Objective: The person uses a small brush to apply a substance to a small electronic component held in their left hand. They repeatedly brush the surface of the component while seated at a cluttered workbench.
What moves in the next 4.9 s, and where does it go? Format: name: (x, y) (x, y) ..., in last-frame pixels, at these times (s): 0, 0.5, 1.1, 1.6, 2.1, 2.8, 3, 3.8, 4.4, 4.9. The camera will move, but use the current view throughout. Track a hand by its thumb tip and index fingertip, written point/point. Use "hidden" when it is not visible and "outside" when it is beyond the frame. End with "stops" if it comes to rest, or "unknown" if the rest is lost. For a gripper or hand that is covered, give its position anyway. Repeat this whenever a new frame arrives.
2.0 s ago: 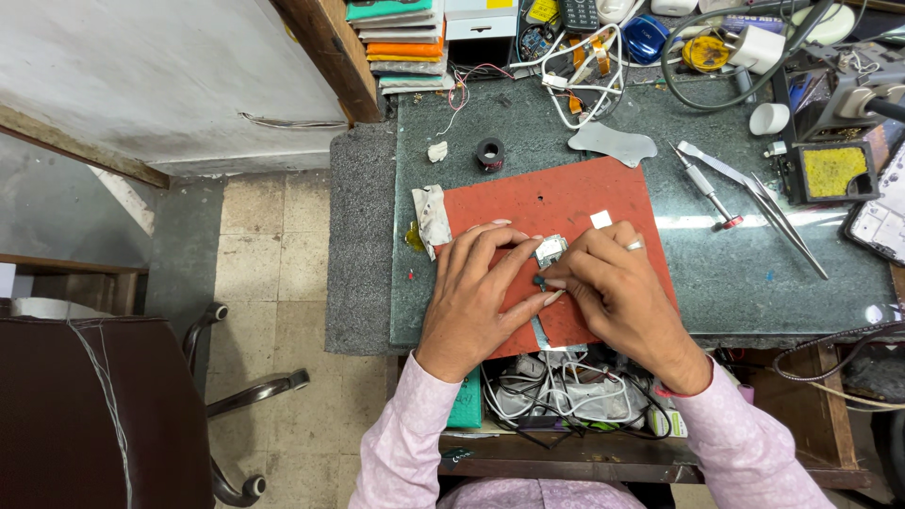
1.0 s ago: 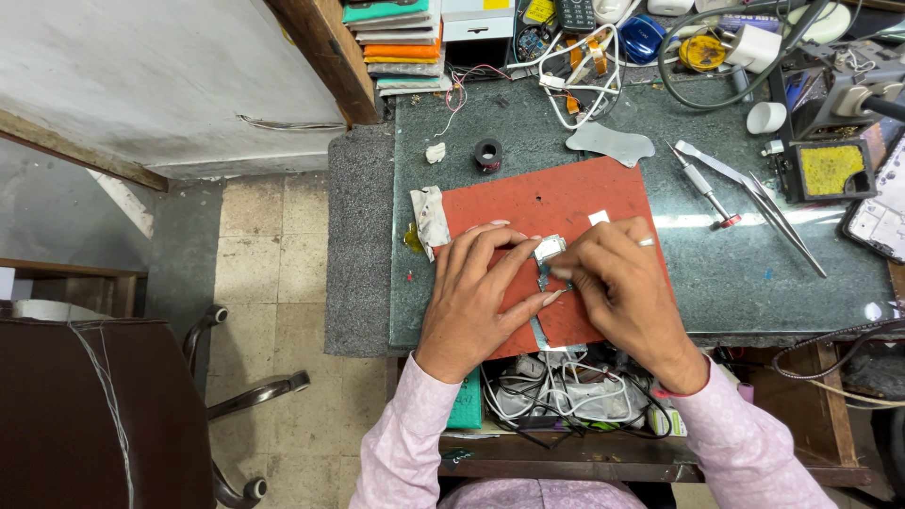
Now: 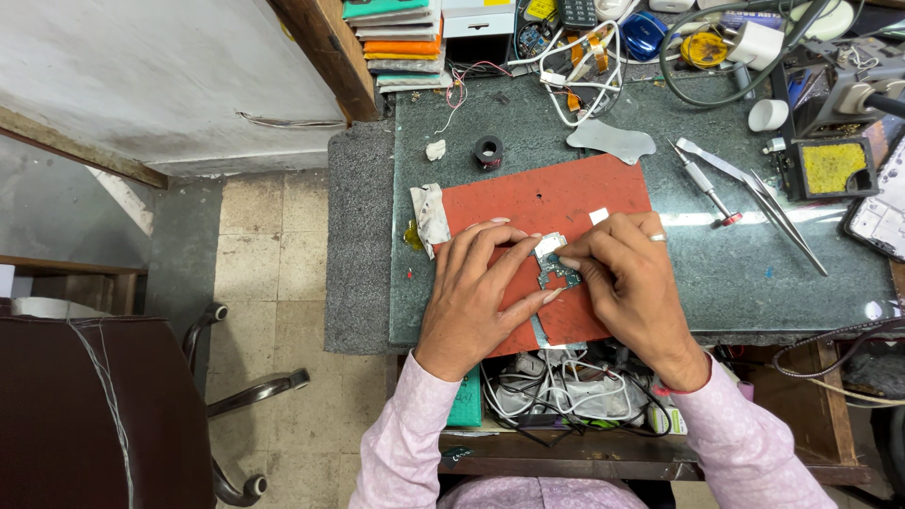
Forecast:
right hand: (580, 260)/(566, 253) (581, 258)/(571, 250) (582, 258)/(569, 252) (588, 259)/(570, 251) (583, 261)/(567, 254) (577, 269)/(563, 260) (570, 276)/(556, 265) (577, 269)/(563, 260) (587, 257)/(568, 250) (579, 266)/(563, 257)

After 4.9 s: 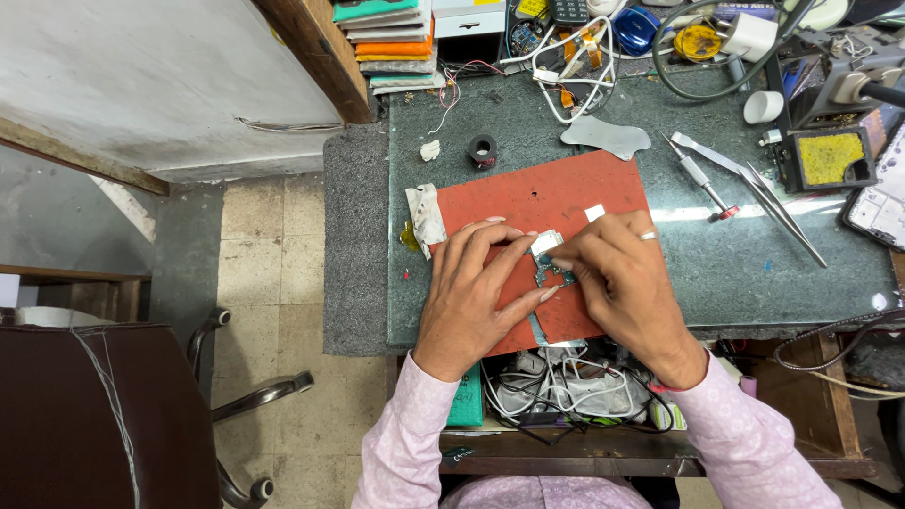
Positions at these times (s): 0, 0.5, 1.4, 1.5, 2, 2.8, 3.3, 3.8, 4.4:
tiny dark blue brush: (546, 260) (544, 261) (545, 260) (536, 275) (540, 271) (536, 276) (537, 273) (548, 258) (543, 264)
right hand: (574, 264)/(558, 255) (572, 265)/(558, 257) (571, 264)/(556, 253) (563, 277)/(546, 269) (565, 276)/(547, 265) (561, 279)/(544, 270) (566, 276)/(547, 268) (577, 261)/(562, 255) (572, 266)/(555, 258)

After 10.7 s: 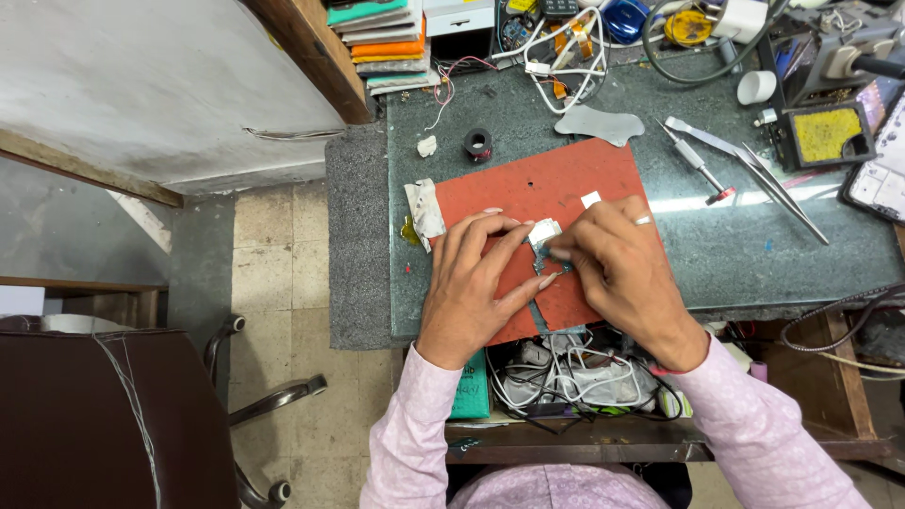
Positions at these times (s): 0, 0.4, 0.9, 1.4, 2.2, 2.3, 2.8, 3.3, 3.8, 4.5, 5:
tiny dark blue brush: (543, 252) (544, 252) (547, 251) (540, 278) (535, 270) (543, 253) (536, 266) (532, 275) (537, 262) (533, 270) (532, 270)
left hand: (546, 281)/(527, 223) (545, 283)/(528, 225) (546, 285)/(529, 228) (528, 256)/(528, 237) (523, 250)/(528, 229) stops
right hand: (571, 253)/(558, 247) (572, 254)/(558, 249) (572, 255)/(564, 250) (559, 280)/(556, 277) (561, 271)/(549, 268) (571, 257)/(559, 250) (564, 267)/(550, 266) (559, 275)/(545, 273) (563, 264)/(555, 260) (559, 271)/(547, 271) (559, 270)/(545, 270)

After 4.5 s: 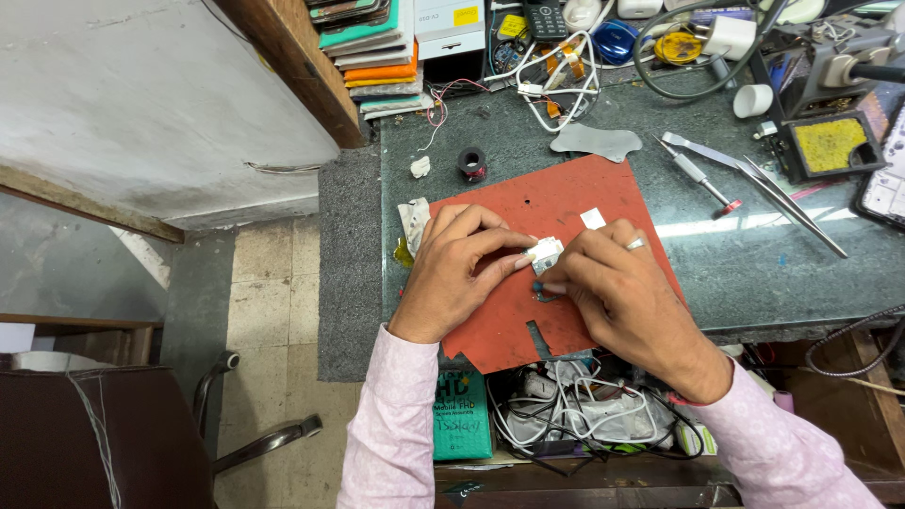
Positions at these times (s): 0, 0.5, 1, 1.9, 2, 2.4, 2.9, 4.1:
tiny dark blue brush: (537, 286) (537, 286) (536, 289) (534, 294) (540, 282) (537, 286) (542, 279) (550, 266)
left hand: (528, 265)/(528, 245) (528, 265)/(528, 246) (527, 265)/(526, 246) (528, 265)/(528, 244) (528, 266)/(528, 245) (527, 265)/(526, 246) (529, 266)/(529, 245) (512, 277)/(554, 237)
right hand: (566, 286)/(553, 286) (566, 285)/(550, 284) (563, 288)/(548, 287) (561, 298)/(546, 290) (569, 283)/(554, 280) (569, 286)/(552, 282) (574, 283)/(559, 279) (580, 270)/(566, 262)

